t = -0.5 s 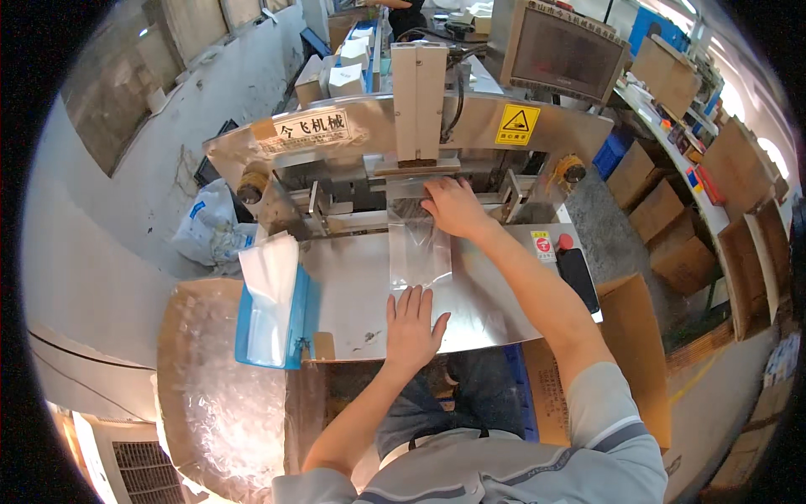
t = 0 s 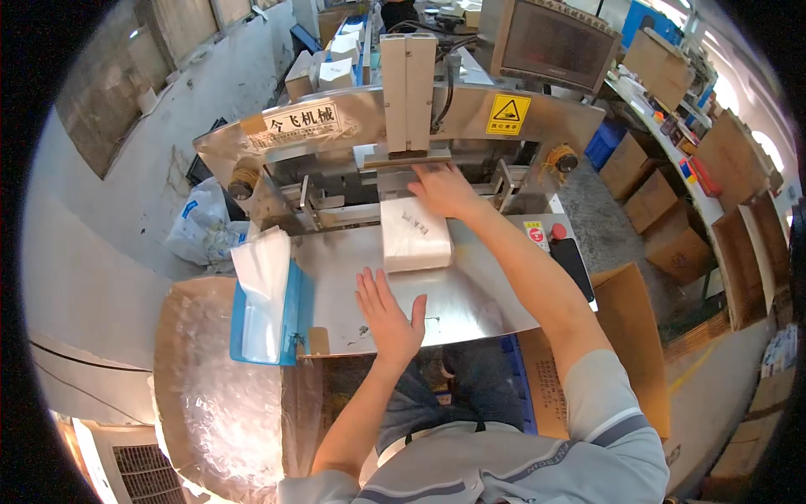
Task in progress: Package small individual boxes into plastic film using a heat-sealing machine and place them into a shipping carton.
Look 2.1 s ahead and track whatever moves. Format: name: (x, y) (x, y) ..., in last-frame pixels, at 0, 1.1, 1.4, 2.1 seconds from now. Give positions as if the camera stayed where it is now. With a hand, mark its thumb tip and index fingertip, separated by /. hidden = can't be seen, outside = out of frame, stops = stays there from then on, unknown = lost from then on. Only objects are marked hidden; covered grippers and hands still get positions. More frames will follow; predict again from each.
white pack in clear plastic film bag: (416, 233) (416, 240) (459, 288) (634, 319)
left hand: (427, 298)/(385, 272) (400, 238)/(392, 243) (413, 251)/(410, 250) (431, 221)/(423, 215)
right hand: (418, 189)/(423, 170) (440, 238)/(444, 233) (475, 286)/(484, 249) (633, 332)/(661, 308)

